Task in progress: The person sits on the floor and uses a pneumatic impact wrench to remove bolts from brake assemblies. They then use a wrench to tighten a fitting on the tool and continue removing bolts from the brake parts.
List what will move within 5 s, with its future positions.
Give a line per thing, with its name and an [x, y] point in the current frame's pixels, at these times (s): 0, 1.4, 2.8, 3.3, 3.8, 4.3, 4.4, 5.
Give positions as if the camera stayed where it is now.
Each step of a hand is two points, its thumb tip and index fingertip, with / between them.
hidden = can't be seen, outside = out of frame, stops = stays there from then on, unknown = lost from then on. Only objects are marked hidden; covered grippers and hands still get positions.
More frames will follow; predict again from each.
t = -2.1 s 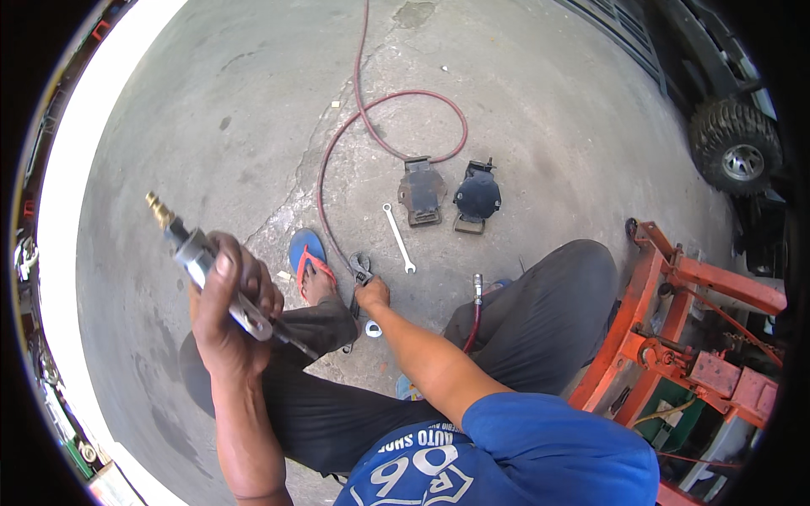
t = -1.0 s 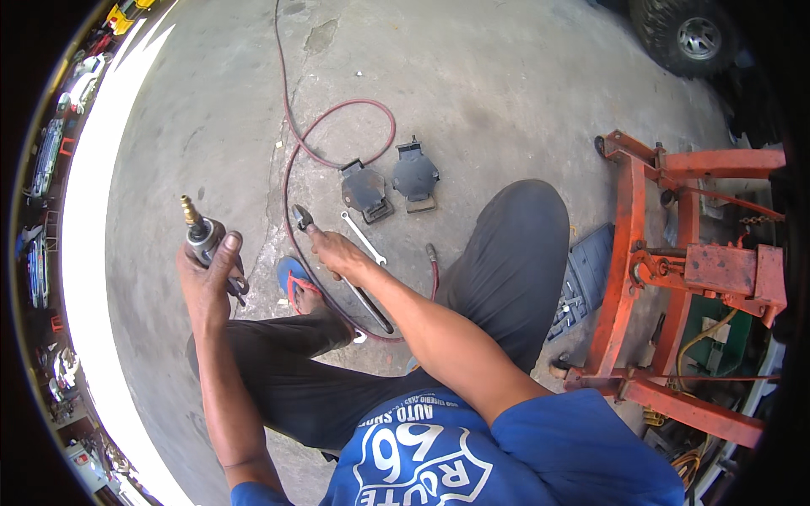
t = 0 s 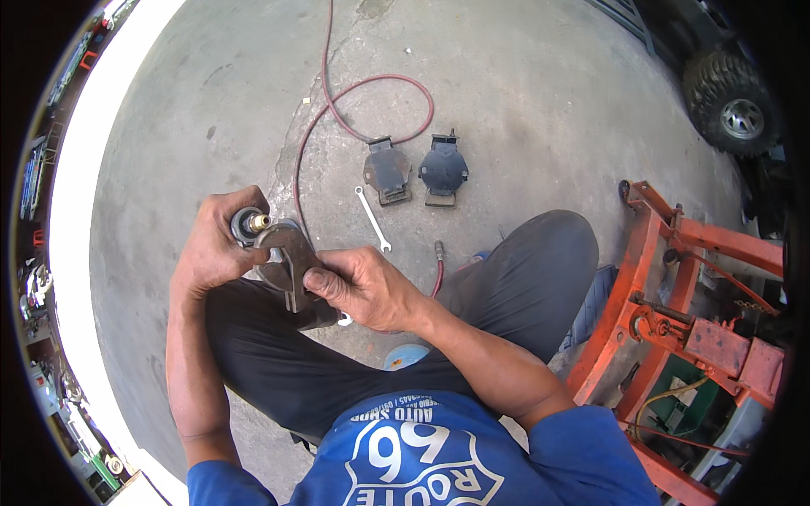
silver pneumatic die grinder: [248, 226] [234, 193] [249, 198] [249, 199] [250, 200] [249, 199] [257, 191] [279, 207]
large adjustable wrench: [327, 281] [368, 240] [353, 257] [354, 258] [354, 258] [357, 258] [360, 246] [364, 248]
left hand: [260, 250]/[252, 226] [210, 138]/[230, 158] [229, 139]/[244, 160] unknown
right hand: [303, 281]/[324, 297] [331, 234]/[330, 238] [320, 260]/[322, 267] [317, 260]/[319, 272] [324, 268]/[318, 273] [318, 261]/[322, 267] [324, 246]/[334, 245] [346, 219]/[339, 252]

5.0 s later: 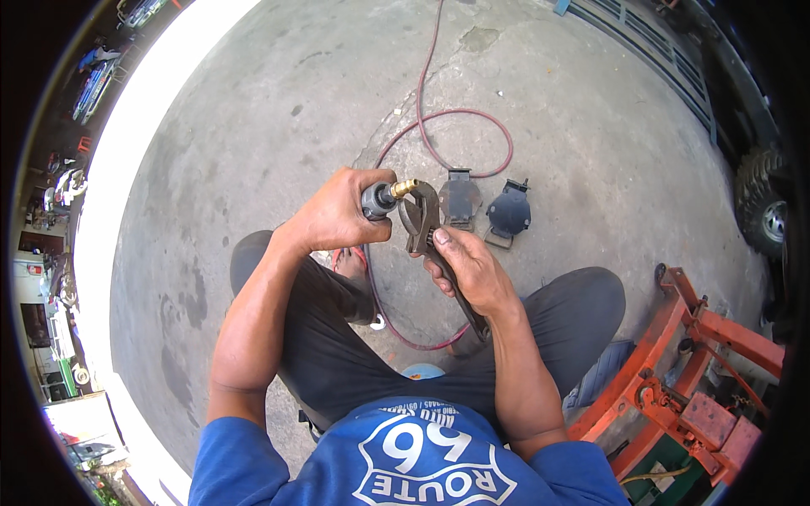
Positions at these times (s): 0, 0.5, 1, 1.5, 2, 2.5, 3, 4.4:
silver pneumatic die grinder: [377, 201] [374, 221] [371, 229] [371, 235] [382, 191] [380, 205] [398, 259] [366, 167]
large adjustable wrench: [443, 261] [439, 254] [437, 259] [431, 259] [425, 284] [495, 280] [485, 204] [475, 202]
left hand: [380, 227]/[377, 207] [368, 251]/[387, 231] [365, 264]/[388, 241] [371, 267]/[397, 244] [382, 194]/[379, 182] [378, 213]/[383, 202] [391, 266]/[399, 254] [383, 187]/[380, 178]
right hand: [437, 230]/[418, 258] [428, 242]/[423, 267] [430, 249]/[421, 269] [419, 259]/[427, 279] [419, 241]/[399, 256] [509, 235]/[439, 199] [491, 184]/[480, 200] [546, 249]/[528, 209]

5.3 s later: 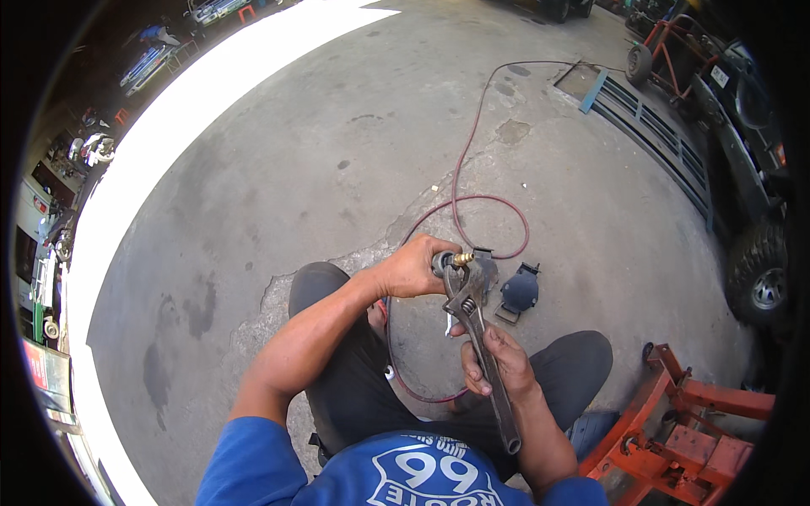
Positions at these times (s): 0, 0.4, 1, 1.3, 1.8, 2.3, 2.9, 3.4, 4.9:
silver pneumatic die grinder: [442, 264] [442, 273] [442, 266] [444, 254] [445, 245] [415, 199] [417, 212] [385, 166] [628, 262]
large adjustable wrench: [482, 348] [488, 347] [478, 345] [474, 338] [473, 334] [451, 291] [414, 310] [444, 320] [414, 312]
left hand: [453, 291]/[452, 275] [450, 299]/[461, 280] [450, 288]/[457, 273] [461, 274]/[459, 254] [461, 262]/[450, 255] [430, 211]/[420, 221] [423, 224]/[416, 226] [418, 176]/[396, 184] [480, 351]/[469, 347]
right hand: [493, 326]/[451, 331] [496, 327]/[456, 338] [485, 322]/[448, 330] [478, 310]/[447, 321] [475, 297]/[447, 308] [443, 242]/[422, 254] [422, 249]/[400, 259] [436, 295]/[442, 293] [615, 262]/[621, 248]

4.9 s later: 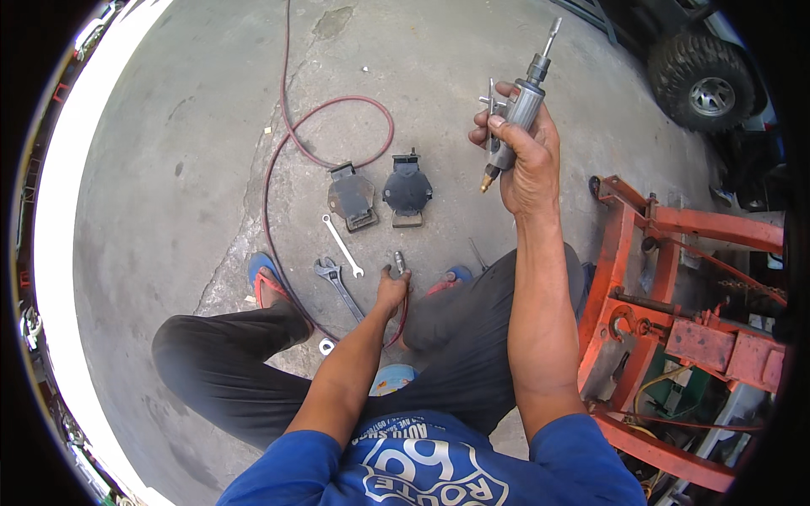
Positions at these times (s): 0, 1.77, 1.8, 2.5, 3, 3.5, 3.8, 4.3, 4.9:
silver pneumatic die grinder: [521, 111] [434, 157] [429, 159] [408, 151] [401, 153] [379, 161] [395, 171] [411, 208] [441, 212]
red air hose with metal coupler: [267, 183] [240, 215] [240, 215] [247, 203] [246, 203] [246, 206] [244, 227] [232, 274] [243, 242]
left hand: [405, 269]/[393, 268] [359, 259]/[359, 233] [359, 257]/[359, 231] [382, 250]/[373, 220] [375, 245]/[369, 246] [371, 225]/[373, 242] [400, 242]/[401, 258] [431, 279]/[433, 280] [444, 284]/[437, 261]
right hand: [498, 120]/[503, 94] [445, 100]/[419, 105] [437, 102]/[412, 107] [387, 121]/[408, 108] [374, 142]/[396, 111] [359, 142]/[379, 118] [385, 146]/[385, 148] [400, 177]/[399, 183] [436, 174]/[432, 190]

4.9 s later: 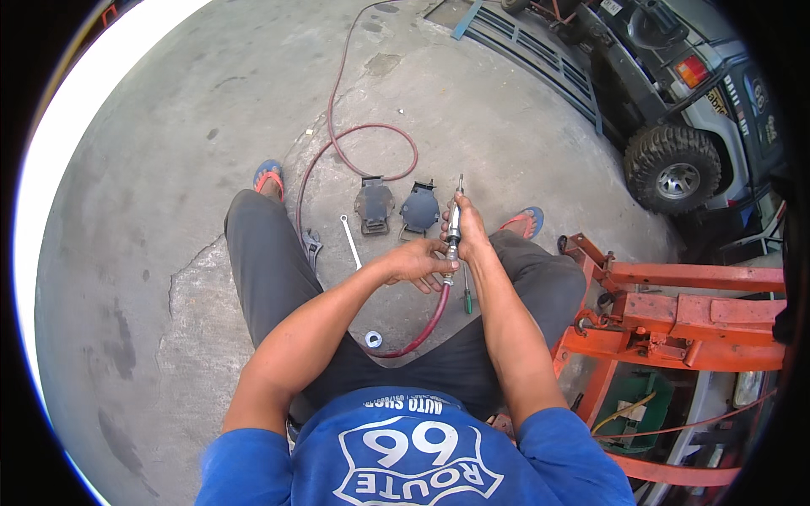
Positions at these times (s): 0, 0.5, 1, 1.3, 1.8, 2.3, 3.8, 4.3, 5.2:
silver pneumatic die grinder: [453, 223] [452, 249] [448, 251] [450, 248] [453, 248] [449, 247] [451, 249] [449, 248] [445, 252]
red air hose with metal coupler: [301, 192] [318, 171] [317, 171] [313, 177] stops
left hand: [457, 265]/[446, 257] [414, 216]/[418, 183] [406, 219]/[421, 187] stops
right hand: [457, 193]/[449, 206] [448, 225]/[442, 241] [442, 230]/[438, 247] [442, 227]/[440, 244] [441, 225]/[441, 243] [439, 224]/[440, 244] [439, 227]/[442, 246] [437, 229]/[440, 246] [435, 235]/[440, 251]

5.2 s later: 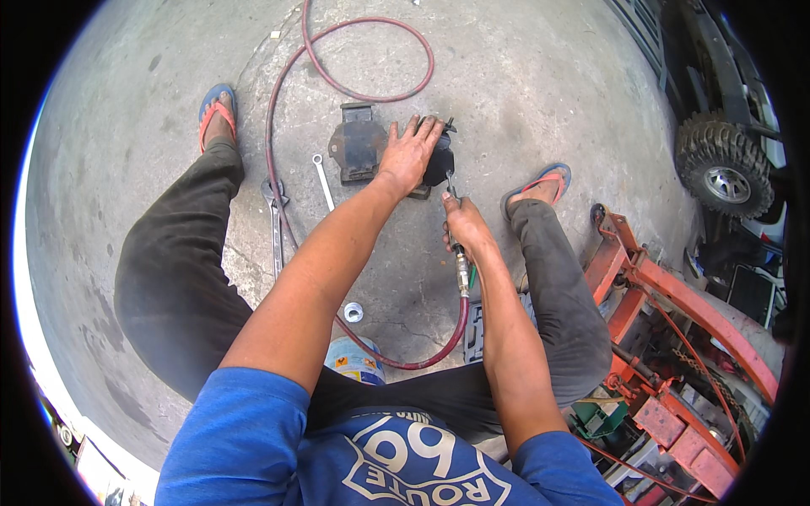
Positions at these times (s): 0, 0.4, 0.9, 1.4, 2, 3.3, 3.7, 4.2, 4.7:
red air hose with metal coupler: [270, 111] [270, 112] [269, 112] [270, 112] [269, 112] [271, 112] [271, 111] [275, 102] [306, 79]

